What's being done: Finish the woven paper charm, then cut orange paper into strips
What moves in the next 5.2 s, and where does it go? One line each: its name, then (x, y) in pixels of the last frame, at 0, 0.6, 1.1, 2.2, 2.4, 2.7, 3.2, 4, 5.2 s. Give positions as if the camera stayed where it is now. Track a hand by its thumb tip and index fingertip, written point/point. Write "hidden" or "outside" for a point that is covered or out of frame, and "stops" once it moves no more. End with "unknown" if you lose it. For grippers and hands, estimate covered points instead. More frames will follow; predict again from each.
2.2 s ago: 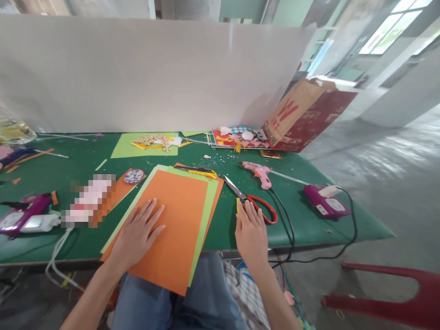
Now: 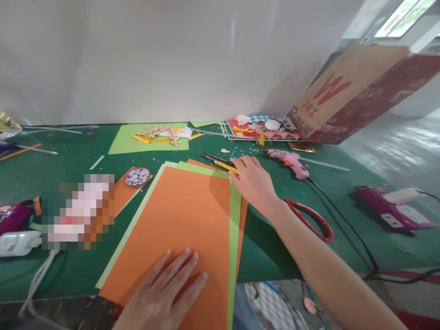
orange paper sheet: (182, 238) (186, 200) (192, 181) (216, 197) (222, 203) (215, 192) (218, 180) (212, 169) (209, 179)
yellow and black utility knife: (223, 164) (214, 161) stops
left hand: (194, 328)/(208, 275) (178, 223)/(155, 245) (205, 185)/(205, 192) (190, 171)/(190, 168) (203, 183)/(202, 198) (205, 185)/(202, 187) (203, 182)/(209, 198) (200, 182)/(201, 183) (201, 183)/(201, 186)
right hand: (233, 171)/(229, 161) (231, 162)/(230, 172) (242, 153)/(205, 166) (232, 158)/(231, 156) (234, 156)/(237, 156) (229, 159)/(228, 158) (227, 162)/(227, 163) (225, 170)/(222, 172) (219, 183)/(217, 176)

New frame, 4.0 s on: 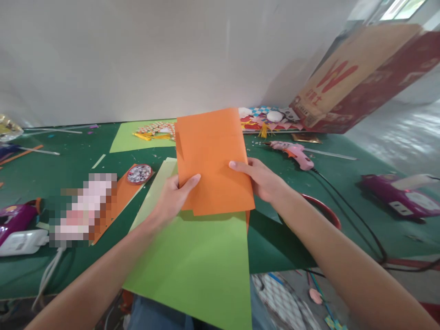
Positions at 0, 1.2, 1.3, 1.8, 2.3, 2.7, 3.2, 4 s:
orange paper sheet: (214, 163) (211, 173) (213, 179) (211, 207) (230, 167) (245, 159) (226, 223) (221, 216)
left hand: (202, 175)/(204, 176) (204, 175)/(204, 179) (205, 179)/(205, 182) (200, 175)/(201, 183) (187, 166)/(195, 184) (225, 222)/(226, 202) (184, 164)/(201, 171) (200, 176)/(201, 184)
right hand: (227, 162)/(224, 165) (222, 175)/(219, 169) (225, 167)/(223, 167) (219, 173)/(217, 170) (250, 148)/(251, 142) (268, 141)/(266, 138) (223, 170)/(223, 169) (217, 172)/(218, 171)

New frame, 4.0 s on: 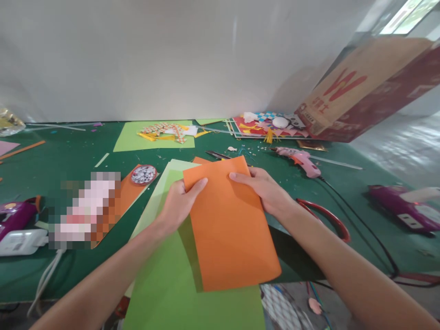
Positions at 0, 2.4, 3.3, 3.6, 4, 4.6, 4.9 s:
orange paper sheet: (230, 222) (228, 231) (226, 234) (222, 227) (215, 218) (211, 211) (208, 209)
right hand: (226, 176)/(228, 175) (235, 163)/(230, 172) (241, 161)/(243, 171) (239, 161)/(231, 173) (232, 170)/(230, 183) (228, 176)/(230, 187) (227, 179)/(230, 194)

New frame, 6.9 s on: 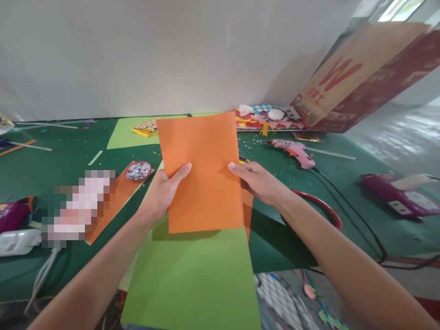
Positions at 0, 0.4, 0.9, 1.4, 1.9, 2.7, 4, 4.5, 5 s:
orange paper sheet: (202, 173) (201, 171) (196, 168) (193, 166) (189, 162) (181, 157) (219, 150) (219, 155) (182, 198)
left hand: (194, 164)/(194, 168) (191, 163)/(193, 161) (186, 159)/(185, 155) (184, 157)/(183, 153) (179, 154)/(179, 152) (171, 152)/(171, 149) (209, 179)/(212, 176) (206, 180)/(210, 179) (177, 212)/(176, 222)
right hand: (227, 165)/(223, 183) (227, 167)/(224, 184) (222, 171)/(236, 194) (223, 173)/(247, 190) (220, 178)/(242, 198) (220, 180)/(242, 195) (233, 157)/(228, 164) (240, 150)/(238, 162) (221, 172)/(212, 160)

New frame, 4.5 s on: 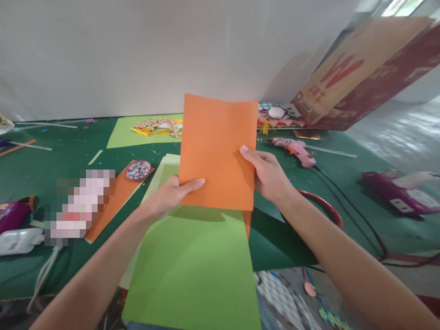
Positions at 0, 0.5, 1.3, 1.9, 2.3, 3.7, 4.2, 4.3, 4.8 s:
orange paper sheet: (219, 154) (182, 197) (184, 204) (183, 201) (182, 210) (182, 206) stops
left hand: (205, 179)/(209, 178) (177, 211)/(175, 221) (173, 216)/(173, 223) (173, 216)/(169, 223) (166, 224)/(148, 229) (193, 258)/(202, 246) (191, 258)/(199, 249) stops
right hand: (239, 148)/(237, 161) (220, 171)/(211, 159) (205, 228)/(199, 187) (203, 261)/(201, 199) (211, 264)/(199, 241) (231, 186)/(217, 179) (219, 236)/(209, 224) (214, 254)/(204, 238) (216, 251)/(208, 244)

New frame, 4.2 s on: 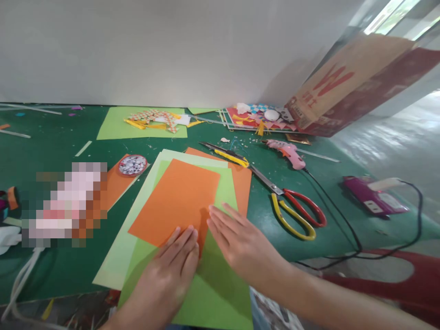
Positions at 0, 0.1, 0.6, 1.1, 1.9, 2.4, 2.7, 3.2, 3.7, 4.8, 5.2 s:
left hand: (190, 257)/(197, 247) (188, 257)/(198, 247) (189, 257)/(198, 249) (194, 257)/(198, 246) (200, 254)/(204, 240) (203, 255)/(203, 241) (203, 255)/(202, 243) (204, 255)/(203, 241) (203, 256)/(203, 242) (199, 263)/(205, 237) (191, 263)/(203, 251)
right hand: (218, 234)/(207, 222) (213, 253)/(203, 236) (216, 250)/(206, 243) (225, 196)/(216, 190) (210, 228)/(212, 228) (209, 222)/(214, 226) (210, 215)/(219, 217) (216, 185)/(222, 184) (218, 171)/(218, 173) (221, 292)/(211, 291) (230, 233)/(216, 231)

